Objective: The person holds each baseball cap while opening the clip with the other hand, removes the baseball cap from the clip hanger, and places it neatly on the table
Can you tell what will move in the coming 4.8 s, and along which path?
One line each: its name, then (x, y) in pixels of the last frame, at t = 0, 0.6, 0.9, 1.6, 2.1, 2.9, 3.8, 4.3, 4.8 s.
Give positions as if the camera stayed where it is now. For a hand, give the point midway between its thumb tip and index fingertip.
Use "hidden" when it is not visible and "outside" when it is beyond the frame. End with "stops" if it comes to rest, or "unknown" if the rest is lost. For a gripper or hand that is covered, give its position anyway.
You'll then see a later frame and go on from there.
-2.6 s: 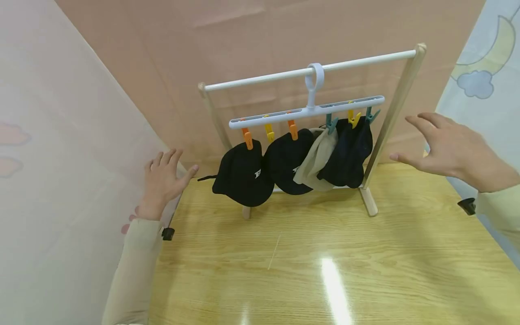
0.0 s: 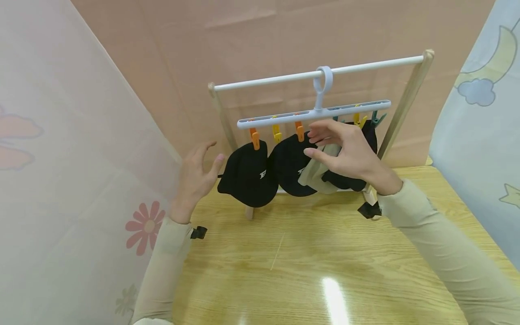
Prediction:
left hand: (223, 148) (232, 152) (236, 153) (245, 153) (249, 153) stops
right hand: (313, 140) (300, 143) (293, 142) (280, 144) (274, 146) (262, 145) (257, 137) (256, 133) (255, 133)

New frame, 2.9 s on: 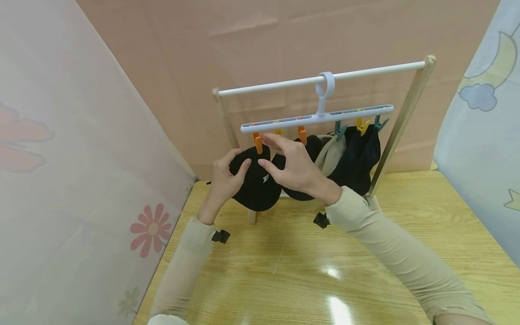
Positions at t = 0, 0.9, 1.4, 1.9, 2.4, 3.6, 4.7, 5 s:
right hand: (264, 148) (260, 140) (259, 137) stops

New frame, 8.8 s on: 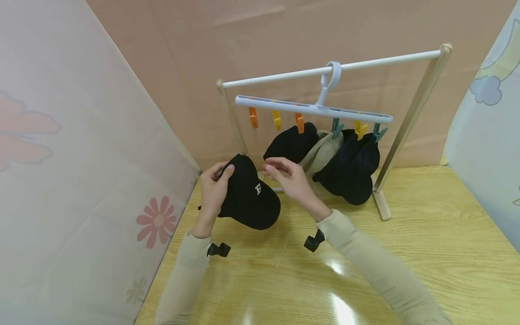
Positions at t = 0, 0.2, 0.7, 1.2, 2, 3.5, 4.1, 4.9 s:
black baseball cap with white letter B: (248, 193) (248, 193) (248, 195) (249, 196) (251, 199) (261, 214) (264, 222) (268, 228)
left hand: (236, 164) (235, 165) (233, 168) (233, 170) (231, 175) (238, 190) (242, 196) (245, 206)
right hand: (269, 165) (275, 178) (286, 197) (287, 203) (286, 207) (298, 212) (302, 215) (306, 221)

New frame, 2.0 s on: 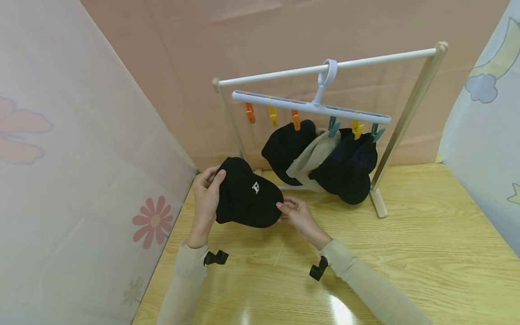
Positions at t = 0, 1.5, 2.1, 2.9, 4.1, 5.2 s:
black baseball cap with white letter B: (246, 194) (255, 209) (259, 217) (262, 223) stops
left hand: (227, 169) (233, 184) (237, 191) (240, 201) (241, 203) (241, 206)
right hand: (282, 203) (293, 209) (297, 213) (301, 218) (304, 223) (304, 225)

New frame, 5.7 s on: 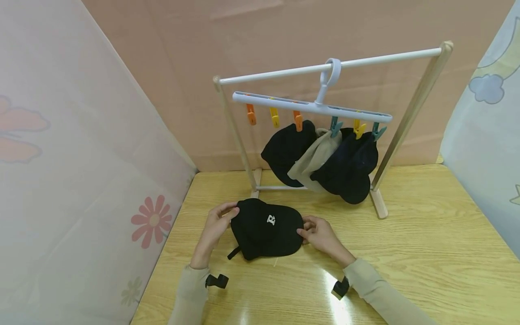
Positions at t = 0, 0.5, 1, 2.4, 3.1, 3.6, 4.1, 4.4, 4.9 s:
left hand: (241, 207) (241, 208) (239, 207) (240, 199) (244, 192) (255, 185) (260, 175) (263, 167) (267, 150)
right hand: (303, 227) (305, 227) (305, 226) (301, 217) (300, 209) (302, 196) (311, 169) (314, 153) (313, 132)

